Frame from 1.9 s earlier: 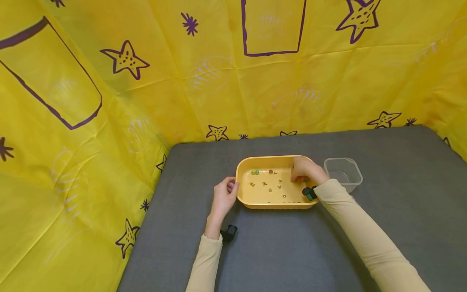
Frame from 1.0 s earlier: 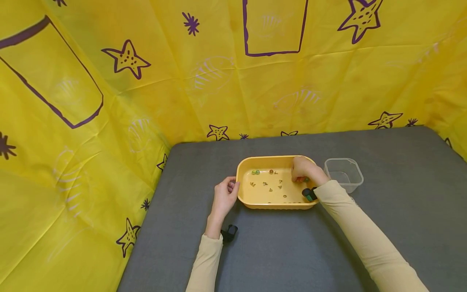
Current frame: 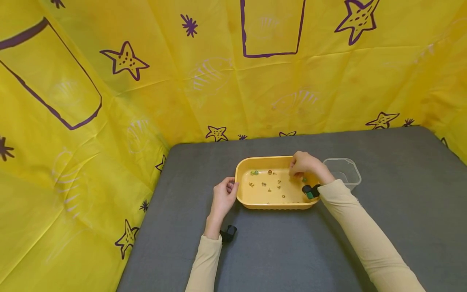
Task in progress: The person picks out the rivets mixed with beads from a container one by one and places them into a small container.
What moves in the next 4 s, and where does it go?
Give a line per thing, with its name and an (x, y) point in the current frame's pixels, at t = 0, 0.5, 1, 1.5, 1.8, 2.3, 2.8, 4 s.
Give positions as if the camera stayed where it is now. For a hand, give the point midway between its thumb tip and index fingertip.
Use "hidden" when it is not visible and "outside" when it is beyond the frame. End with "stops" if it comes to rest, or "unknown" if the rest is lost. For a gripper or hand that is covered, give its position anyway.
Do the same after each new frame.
small metal rivet: (290, 175) (292, 172) (294, 171) (297, 170) (300, 169) (306, 166) (314, 165) (330, 168)
right hand: (291, 176) (293, 173) (294, 172) (297, 171) (300, 169) (306, 167) (315, 167) (331, 170)

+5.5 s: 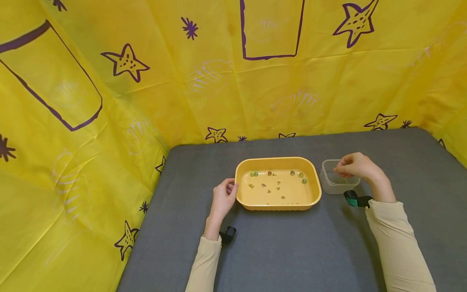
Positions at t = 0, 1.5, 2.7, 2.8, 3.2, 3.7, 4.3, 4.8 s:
right hand: (336, 173) (325, 166) (302, 168) (301, 168) (294, 169) (289, 171) (283, 173) (282, 175)

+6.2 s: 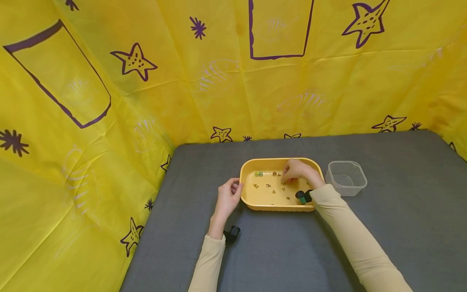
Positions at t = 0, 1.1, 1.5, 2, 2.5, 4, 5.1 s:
small metal rivet: (283, 183) (283, 184) (283, 184) (283, 184) (284, 183) (305, 168) (335, 167)
right hand: (283, 182) (282, 183) (284, 183) (284, 184) (285, 183) (305, 169) (336, 169)

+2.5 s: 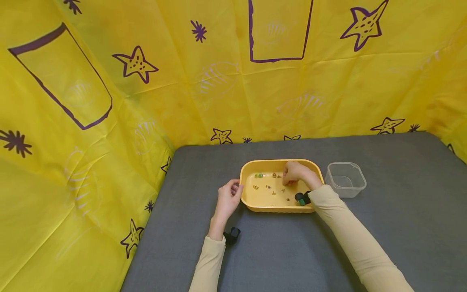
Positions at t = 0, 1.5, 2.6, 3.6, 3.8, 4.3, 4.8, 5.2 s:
small metal rivet: (284, 184) (304, 169) (334, 168) (339, 171) (339, 171) hidden hidden hidden
right hand: (285, 184) (305, 170) (335, 170) (341, 174) stops

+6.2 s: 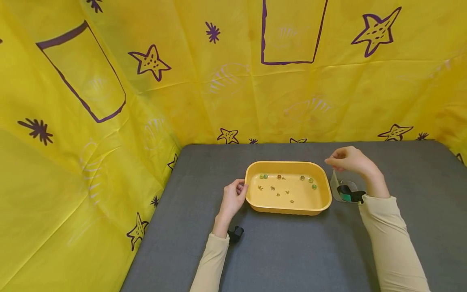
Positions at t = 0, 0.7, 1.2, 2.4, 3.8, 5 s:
right hand: (327, 164) (310, 165) (301, 169) (292, 180) (287, 191) (287, 193)

